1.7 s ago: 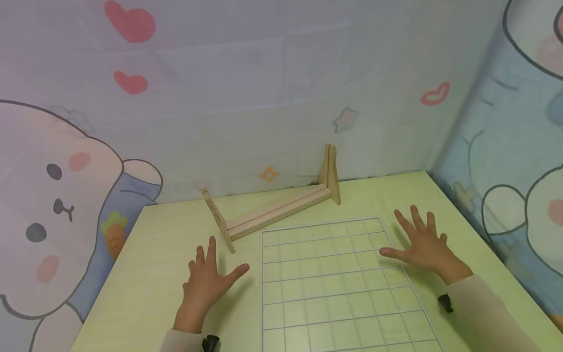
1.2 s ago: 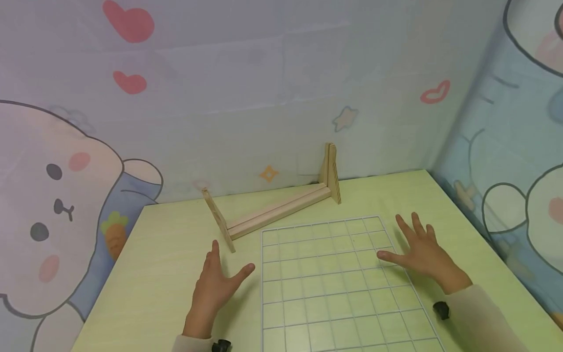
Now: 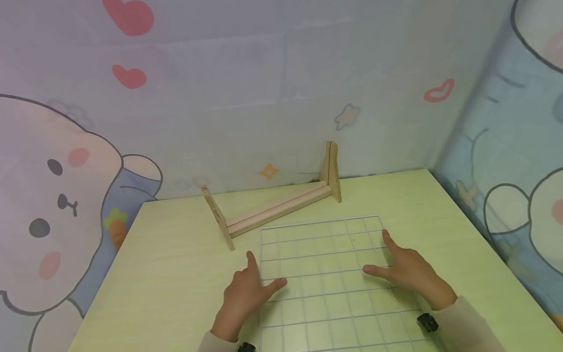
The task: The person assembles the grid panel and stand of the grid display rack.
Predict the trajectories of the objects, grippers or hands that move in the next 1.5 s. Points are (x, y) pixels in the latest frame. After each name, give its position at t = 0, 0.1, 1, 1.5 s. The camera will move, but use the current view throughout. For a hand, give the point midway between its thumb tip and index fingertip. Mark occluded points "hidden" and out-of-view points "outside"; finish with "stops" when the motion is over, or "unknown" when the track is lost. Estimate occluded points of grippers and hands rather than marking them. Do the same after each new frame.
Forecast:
white wire grid panel: (333, 282) (330, 282) (328, 277) (321, 270)
left hand: (265, 260) (268, 259) (261, 256) (252, 245)
right hand: (366, 244) (365, 244) (374, 239) (376, 226)

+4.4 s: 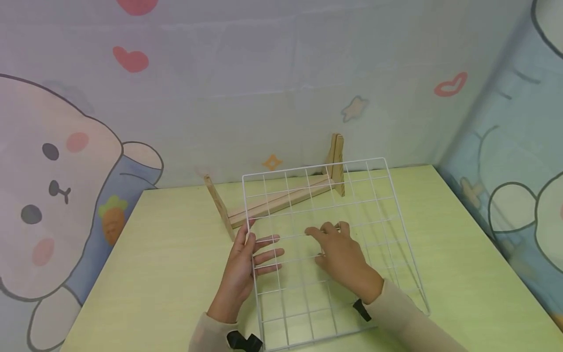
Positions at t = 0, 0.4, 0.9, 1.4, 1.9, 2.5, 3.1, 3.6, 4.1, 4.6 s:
white wire grid panel: (329, 246) (333, 247) (337, 246) (338, 246) (343, 244) (345, 241) (349, 241) (353, 230) (355, 213) (356, 177)
wooden rack stand: (282, 199) (282, 199) (282, 199) (282, 199) (285, 202) (297, 211) (315, 223) (327, 233) (333, 237) (335, 238)
left hand: (254, 220) (255, 232) (225, 215) (222, 195) (223, 199) (234, 203) (247, 211) (259, 217) (263, 221) (265, 224)
right hand: (308, 241) (312, 242) (315, 241) (317, 241) (322, 239) (323, 238) (324, 240) (324, 230) (325, 214) (324, 184)

